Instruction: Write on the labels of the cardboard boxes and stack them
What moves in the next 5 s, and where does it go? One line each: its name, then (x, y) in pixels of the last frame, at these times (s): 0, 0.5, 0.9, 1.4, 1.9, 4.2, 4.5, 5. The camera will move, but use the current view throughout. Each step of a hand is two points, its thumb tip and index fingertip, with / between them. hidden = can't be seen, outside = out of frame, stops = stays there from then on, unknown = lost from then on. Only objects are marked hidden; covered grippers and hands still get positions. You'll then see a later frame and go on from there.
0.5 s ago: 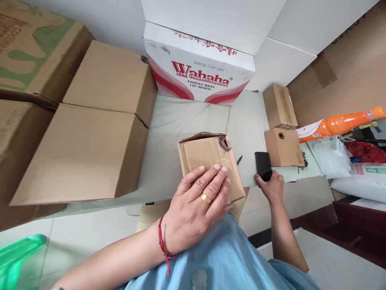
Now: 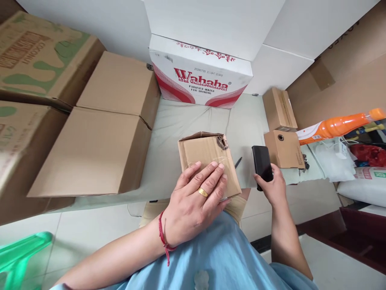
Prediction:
black smartphone: (262, 166) (234, 175) (246, 175) (256, 168) stops
brown cardboard box with torn corner: (209, 165) (197, 154) (204, 154) (179, 166) (180, 171) (263, 107) stops
brown cardboard box with corner hole: (93, 153) (93, 153) (93, 153) (93, 153) (93, 153) (119, 158) (158, 161) (183, 155)
left hand: (228, 196)/(227, 180) (222, 195)/(231, 183) (226, 196)/(231, 181) (190, 203)/(197, 187) (165, 205)/(182, 189) (92, 183)/(72, 177) (120, 192)/(122, 187) (135, 185)/(140, 172)
right hand: (254, 173)/(266, 164) (217, 195)/(250, 162) (226, 194)/(260, 164) (247, 175)/(262, 169) (229, 170)/(231, 148) (210, 158)/(208, 158) (220, 150)/(219, 148) (207, 183)/(211, 163)

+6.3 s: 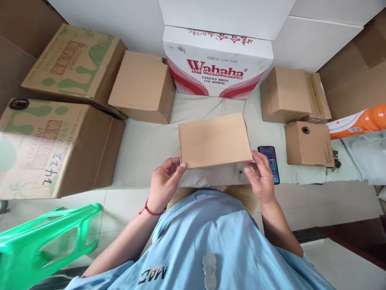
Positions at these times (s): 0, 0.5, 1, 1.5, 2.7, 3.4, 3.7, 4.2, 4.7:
brown cardboard box with corner hole: (215, 142) (209, 139) (207, 141) (213, 164) (217, 156) (203, 168) (203, 173) (193, 169) (195, 182)
left hand: (188, 162)/(187, 162) (176, 161)/(175, 162) (166, 162)/(168, 158) (166, 165)/(170, 160) (187, 174)/(174, 152) (173, 149)/(169, 150) (177, 158)/(175, 158) (149, 177)/(146, 189) (164, 200)/(173, 170)
right hand: (247, 169)/(248, 152) (234, 178)/(238, 160) (244, 175)/(247, 156) (249, 172)/(249, 159) (255, 172)/(256, 156) (238, 199)/(242, 166) (245, 195)/(241, 163) (229, 142)/(228, 145) (229, 143)/(228, 144)

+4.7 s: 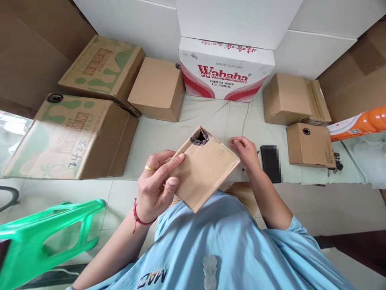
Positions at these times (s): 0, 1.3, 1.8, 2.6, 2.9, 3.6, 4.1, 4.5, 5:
clear pen with black tip: hidden (241, 125) (233, 129) (234, 127) (235, 124) (225, 124) (231, 125) (258, 118) (259, 149)
brown cardboard box with corner hole: (204, 168) (230, 161) (231, 162) (231, 163) (230, 162) (228, 162) (229, 161) (229, 158) (228, 154)
left hand: (177, 179)/(185, 156) (220, 194)/(219, 173) (217, 196)/(218, 172) (219, 195)/(214, 172) (221, 196)/(219, 175) (222, 197)/(219, 173) (223, 195)/(219, 170) (220, 195)/(219, 169) (205, 198)/(204, 151)
right hand: (233, 140)/(232, 141) (222, 133)/(223, 131) (216, 140)/(217, 140) (219, 136)/(221, 140) (222, 131)/(223, 132) (216, 133)/(214, 133) (223, 134)/(222, 136) (252, 121)/(247, 117) (251, 158)/(251, 151)

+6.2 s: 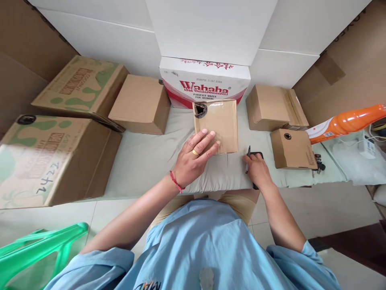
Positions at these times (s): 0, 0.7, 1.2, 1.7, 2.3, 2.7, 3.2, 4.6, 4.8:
black smartphone: (257, 161) (257, 161) (256, 169) (264, 161) (212, 152) (256, 156) (241, 166) (237, 179) (237, 179)
clear pen with black tip: (248, 159) (274, 156) (274, 163) stops
brown cardboard box with corner hole: (216, 126) (215, 128) (219, 129) (218, 127) (234, 121) (217, 127) (216, 131) (237, 138) (248, 140)
left hand: (207, 153)/(222, 144) (207, 154)/(222, 144) (209, 155)/(225, 147) (209, 153)/(225, 145) (218, 161)/(220, 150) (208, 155)/(221, 147) (199, 156)/(211, 148) (222, 179)/(236, 161) (229, 181)/(250, 168)
right hand: (253, 165)/(243, 159) (263, 170)/(271, 165) (250, 177)/(265, 171) (253, 167)/(269, 157) (198, 160)/(231, 137) (220, 159)/(258, 140) (235, 174)/(249, 165) (244, 169)/(240, 169) (252, 173)/(247, 168)

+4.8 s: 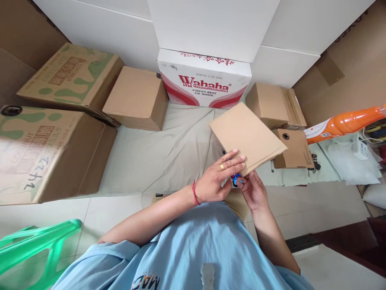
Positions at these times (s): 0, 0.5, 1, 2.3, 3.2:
black smartphone: (236, 179) (236, 179) (236, 179) (236, 167) (233, 166)
clear pen with black tip: (272, 165) (272, 170) (273, 174) hidden (261, 172)
brown cardboard box with corner hole: (247, 139) (273, 148) (268, 142) stops
left hand: (227, 179)/(248, 167) (264, 179)/(276, 168) (257, 164)/(261, 151) (218, 187)/(220, 179) (219, 189)/(220, 181)
right hand: (250, 172)/(245, 167) (265, 177)/(261, 180) (271, 174)/(274, 172) (243, 185)/(245, 188) (277, 178)/(276, 178)

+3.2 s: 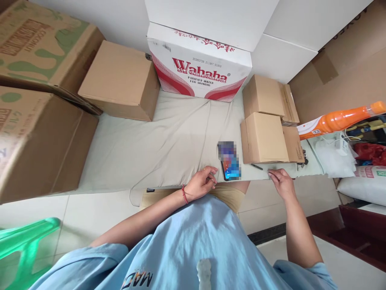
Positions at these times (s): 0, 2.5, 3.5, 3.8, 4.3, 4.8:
brown cardboard box with black corner mark: (120, 80) (178, 142) (189, 141) (176, 134) (154, 148) (149, 151)
right hand: (269, 172)/(268, 172) (194, 185)/(198, 168) (222, 163)/(219, 158) (207, 174)/(207, 159) (191, 189)/(196, 164) (179, 196)/(168, 188)

